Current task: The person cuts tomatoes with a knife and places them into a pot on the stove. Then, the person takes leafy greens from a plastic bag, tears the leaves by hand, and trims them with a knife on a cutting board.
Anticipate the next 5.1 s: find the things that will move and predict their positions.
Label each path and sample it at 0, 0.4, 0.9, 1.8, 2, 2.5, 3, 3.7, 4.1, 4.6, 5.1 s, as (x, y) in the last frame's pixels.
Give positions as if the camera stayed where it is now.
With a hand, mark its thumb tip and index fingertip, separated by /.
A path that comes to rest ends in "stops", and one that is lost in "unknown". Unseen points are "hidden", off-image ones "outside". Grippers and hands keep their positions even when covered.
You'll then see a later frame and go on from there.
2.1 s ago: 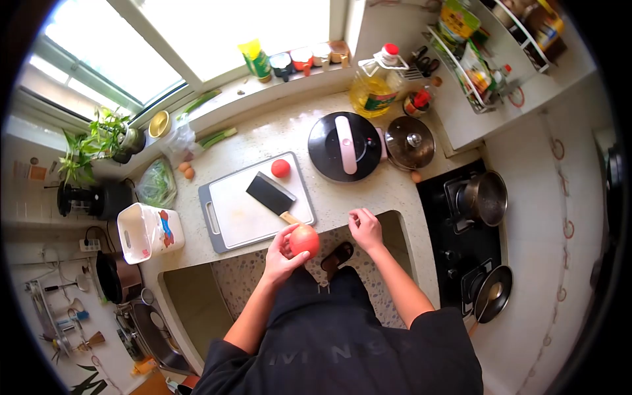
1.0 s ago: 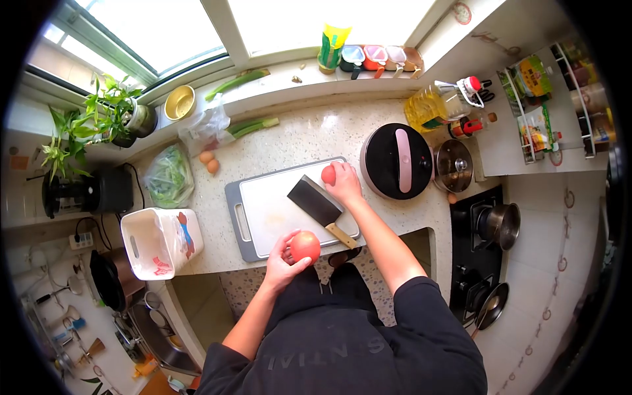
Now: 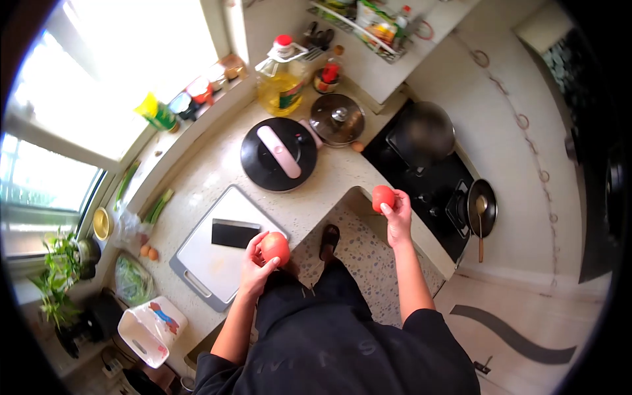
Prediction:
small red tomato: (383, 198) (448, 179) (446, 144) (434, 128) stops
large pale red tomato: (275, 249) (318, 229) (339, 219) (339, 218) (351, 215) (391, 208) (410, 201) (443, 143) (436, 141) stops
left hand: (280, 259)/(267, 231) (332, 239)/(315, 210) (356, 226)/(335, 200) (359, 225)/(336, 200) (374, 223)/(351, 195) (404, 222)/(389, 189) (420, 213)/(415, 181) (360, 212)/(353, 194) stops
right hand: (380, 205)/(391, 191) (441, 184)/(455, 173) (443, 148)/(454, 137) (510, 197)/(513, 197) (477, 201)/(479, 203) (402, 227)/(416, 197) (417, 211)/(435, 183) (443, 148)/(453, 135) (437, 145)/(446, 134) (517, 196)/(516, 197) (463, 208)/(465, 212)

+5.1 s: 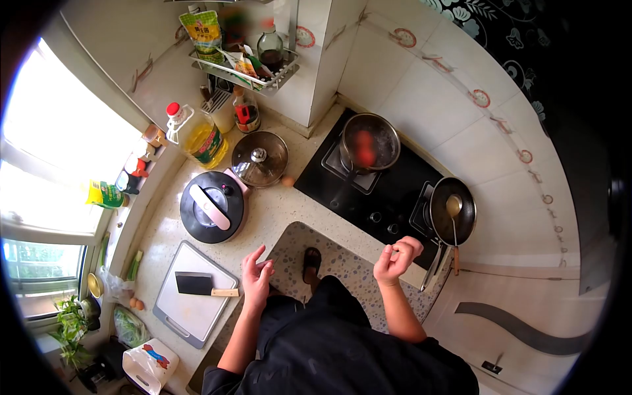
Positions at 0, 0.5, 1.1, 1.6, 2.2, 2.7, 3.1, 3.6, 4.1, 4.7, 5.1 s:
white plastic bin with liner: (150, 365) (150, 365) (150, 365) (150, 365) (150, 365) (150, 365) (150, 365) (159, 373) (170, 385) (151, 367) (121, 338)
clear plastic bag of leafy greens: (130, 327) (130, 327) (130, 327) (130, 327) (130, 327) (130, 327) (130, 327) (130, 327) (130, 325) (137, 318) (162, 325)
left hand: (269, 264)/(263, 248) (265, 274)/(257, 258) (221, 312)/(204, 301) (197, 340)/(185, 334) (187, 355)/(181, 352) (190, 370)/(187, 368) (158, 383)/(166, 385) (172, 394)/(169, 393) outside (160, 392)/(153, 385) (129, 365)/(125, 358)
right hand: (387, 245)/(393, 247) (324, 258)/(331, 255) (250, 289)/(245, 287) (208, 318)/(205, 316) (192, 331)/(193, 328) (188, 341)/(193, 334) (175, 349)/(178, 343) (130, 348)/(121, 343) (131, 344)/(124, 339) (124, 327)/(121, 320) (150, 329)/(145, 323)

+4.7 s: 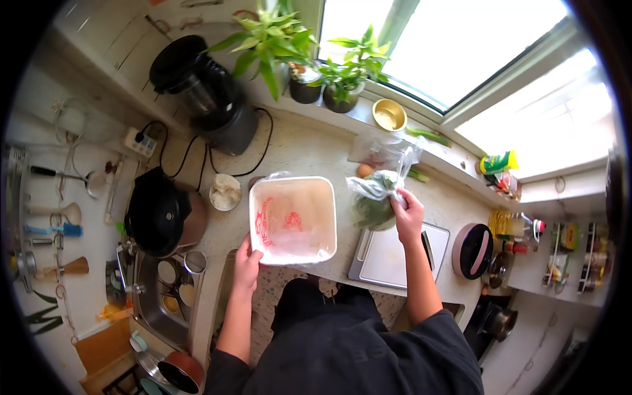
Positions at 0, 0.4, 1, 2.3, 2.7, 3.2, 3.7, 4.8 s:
white plastic bin with liner: (292, 220) (312, 157) (316, 147) stops
clear plastic bag of leafy greens: (379, 200) (396, 247) (402, 260) (409, 268) stops
left hand: (261, 252)/(259, 231) (282, 183)/(285, 168) (286, 182)/(268, 164) (402, 267)/(408, 263) (404, 271)/(413, 265) (411, 278)/(419, 270) (412, 271)/(413, 269) (392, 264)/(387, 260)
right hand: (390, 199)/(393, 191) (414, 251)/(418, 241) (415, 270)/(416, 259) (422, 280)/(426, 279) (416, 284)/(420, 279) (418, 282)/(423, 280) (426, 276)/(429, 276) (449, 264)/(443, 264)

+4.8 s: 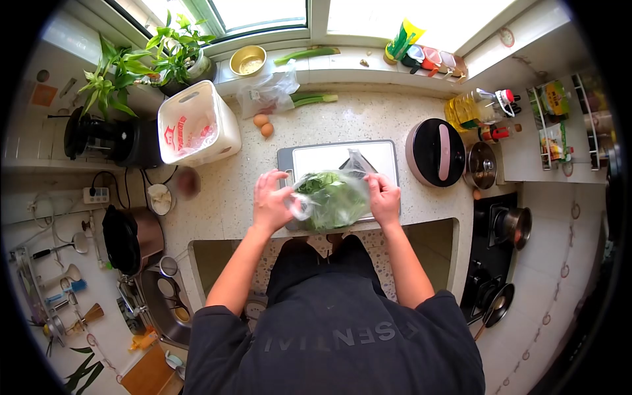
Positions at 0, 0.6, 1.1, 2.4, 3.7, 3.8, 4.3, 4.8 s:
clear plastic bag of leafy greens: (331, 199) (321, 196) (331, 199) (350, 206) (350, 210) (351, 208) (355, 204) (340, 201)
leafy green stalk: hidden hidden hidden (333, 200) (295, 169) (295, 168) (297, 177) (297, 177)
left hand: (296, 200)/(289, 198) (295, 197)/(296, 199) (297, 214)/(293, 211) (343, 212)/(349, 203) (327, 163)/(321, 156) (327, 164)/(322, 158) (345, 198)/(342, 194) (317, 225)/(314, 220)
right hand: (371, 177)/(367, 179) (330, 200)/(324, 193) (346, 235)/(352, 206) (363, 241)/(375, 235) (385, 249)/(386, 251) (384, 249)/(386, 250) (372, 246)/(373, 244) (356, 242)/(350, 233)

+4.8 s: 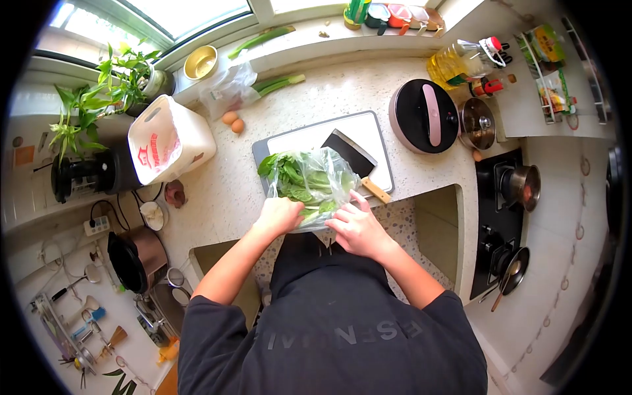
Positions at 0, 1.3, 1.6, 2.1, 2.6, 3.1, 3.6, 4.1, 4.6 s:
clear plastic bag of leafy greens: (318, 189) (319, 188) (315, 190) (312, 194) (329, 197) (331, 192) (346, 189) (341, 195) (394, 210)
leafy green stalk: hidden (311, 205) (292, 196) (248, 152) (272, 149) (278, 147) stops
left hand: (301, 216)/(297, 211) (306, 207)/(307, 194) (283, 206)/(280, 190) (253, 151)/(248, 137) (300, 148)/(301, 139) (302, 145)/(299, 128) (349, 238)/(361, 188) (344, 204)/(342, 198) (392, 205)/(390, 206)
right hand: (339, 232)/(330, 224) (337, 219)/(336, 216) (334, 227)/(335, 222) (355, 241)/(357, 241) (378, 237)/(378, 237) (368, 234)/(367, 231) (368, 231)/(368, 228) (373, 228)/(372, 221) (449, 222)/(449, 225)

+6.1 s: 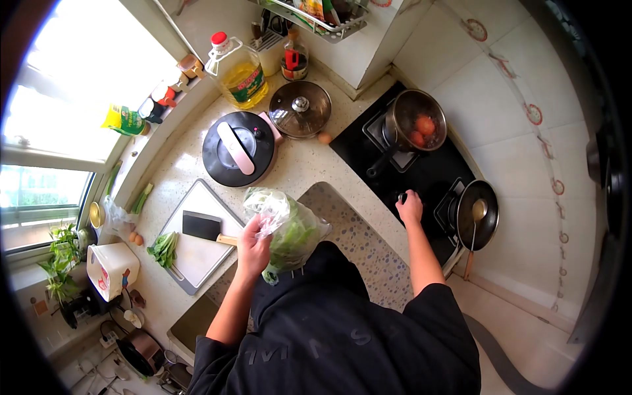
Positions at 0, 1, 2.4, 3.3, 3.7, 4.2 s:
clear plastic bag of leafy greens: (288, 231) (289, 235) (279, 236) (263, 244) (211, 260) (160, 290)
left hand: (270, 228)/(273, 224) (269, 232)/(273, 226) (260, 236)/(264, 229) (232, 233)/(238, 230) (191, 260)/(189, 251) (155, 293)/(153, 286)
right hand: (400, 200)/(407, 193) (400, 197)/(407, 195) (399, 199)/(405, 191) (360, 200)/(361, 194) (227, 278)/(219, 259) (171, 300)/(161, 295)

